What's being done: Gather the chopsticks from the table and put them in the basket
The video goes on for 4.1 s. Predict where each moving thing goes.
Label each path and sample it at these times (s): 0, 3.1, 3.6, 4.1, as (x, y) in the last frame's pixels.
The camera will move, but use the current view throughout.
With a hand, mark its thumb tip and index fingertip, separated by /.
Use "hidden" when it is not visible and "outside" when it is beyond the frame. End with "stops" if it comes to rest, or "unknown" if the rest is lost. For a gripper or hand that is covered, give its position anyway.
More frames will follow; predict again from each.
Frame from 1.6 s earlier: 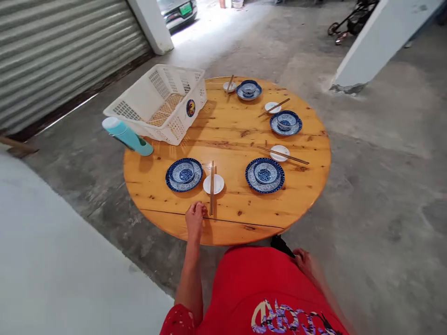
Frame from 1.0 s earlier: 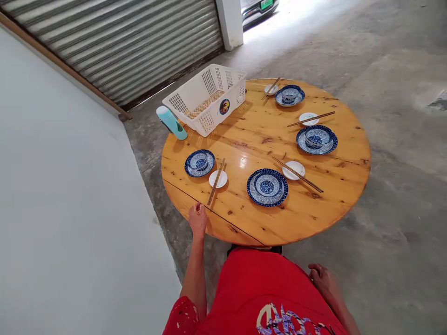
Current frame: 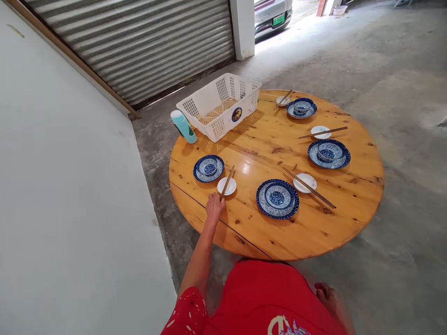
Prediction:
pair of wooden chopsticks: (228, 182) (296, 183) (303, 177) (335, 139)
pair of wooden chopsticks: (309, 188) (310, 182) (315, 176) (351, 127)
left hand: (222, 200)/(219, 197) (331, 188)/(323, 194) (340, 182)/(331, 189) (383, 135)/(374, 143)
right hand: (319, 291)/(313, 291) outside/(444, 293) (445, 221)/(432, 225) (428, 200)/(415, 205)

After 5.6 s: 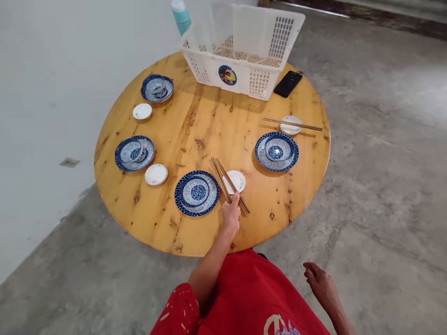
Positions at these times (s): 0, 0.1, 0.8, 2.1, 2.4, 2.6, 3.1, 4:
pair of wooden chopsticks: (221, 181) (220, 182) (232, 173) (337, 144) (332, 145) (339, 139) (298, 133) (303, 122)
pair of wooden chopsticks: (226, 180) (225, 181) (235, 170) (337, 144) (332, 145) (339, 139) (299, 132) (304, 121)
pair of wooden chopsticks: (234, 188) (233, 188) (244, 176) (334, 147) (330, 148) (337, 141) (298, 134) (300, 124)
left hand: (239, 192)/(239, 199) (239, 190)/(240, 196) (259, 183)/(259, 190) unknown
right hand: (308, 271)/(302, 268) (310, 265)/(304, 263) (322, 225)/(314, 226) (326, 144)/(320, 149) (319, 144)/(315, 151) (321, 141)/(317, 151) (319, 120)/(312, 118) (324, 134)/(321, 138)

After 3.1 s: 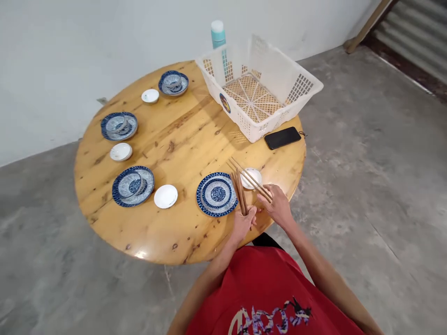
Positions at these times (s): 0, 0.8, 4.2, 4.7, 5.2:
pair of wooden chopsticks: (240, 194) (239, 188) (255, 211) (262, 209) (269, 193)
pair of wooden chopsticks: (241, 194) (242, 188) (255, 211) (262, 209) (269, 193)
pair of wooden chopsticks: (242, 194) (245, 187) (255, 211) (262, 209) (269, 193)
pair of wooden chopsticks: (251, 181) (248, 181) (256, 207) (261, 205) (268, 189)
left hand: (256, 207)/(259, 213) (261, 196)/(266, 199) unknown
right hand: (258, 196)/(261, 189) (263, 210)/(264, 210) (239, 208)/(249, 218) (243, 207)/(252, 216) (252, 199)/(259, 206)

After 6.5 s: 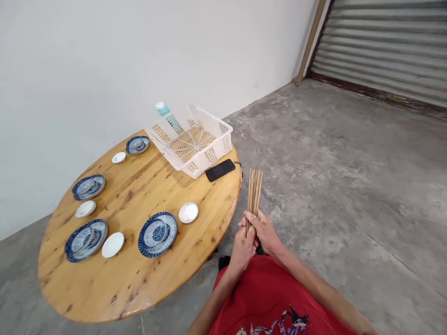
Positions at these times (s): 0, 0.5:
left hand: (254, 226)/(255, 236) (255, 217)/(256, 224)

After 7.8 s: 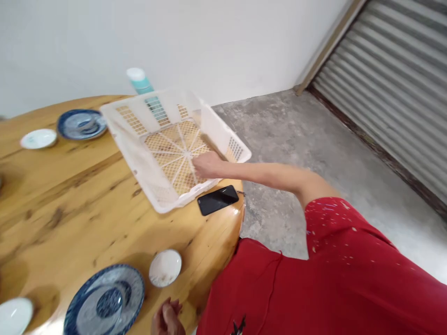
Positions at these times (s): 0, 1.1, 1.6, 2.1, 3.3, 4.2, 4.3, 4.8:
left hand: (167, 304)/(169, 299) (202, 288)/(211, 281) (295, 320)/(303, 332) (282, 299)/(282, 303) (280, 292)/(284, 291) (263, 277)/(268, 281) (263, 277)/(268, 283) (266, 276)/(260, 291)
right hand: (199, 169)/(200, 169) (189, 184)/(195, 181) unknown

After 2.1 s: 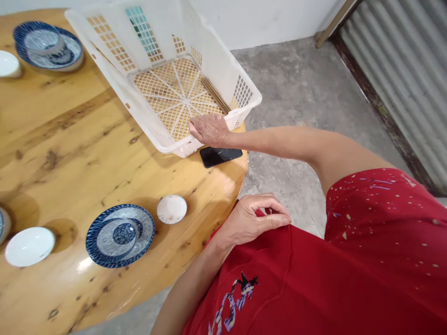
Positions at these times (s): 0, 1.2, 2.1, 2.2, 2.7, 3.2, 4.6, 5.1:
left hand: (291, 220)/(290, 224) (290, 214)/(292, 216) (273, 203)/(276, 209) (273, 204)/(276, 210) (276, 202)/(267, 217) (275, 201)/(269, 218) (288, 220)/(293, 227) (289, 215)/(288, 223)
right hand: (201, 115)/(195, 128) (198, 115)/(190, 128) (186, 121)/(193, 127) (186, 121)/(192, 127) (200, 113)/(191, 127) (190, 115)/(192, 131) (187, 122)/(193, 131) (186, 122)/(191, 131)

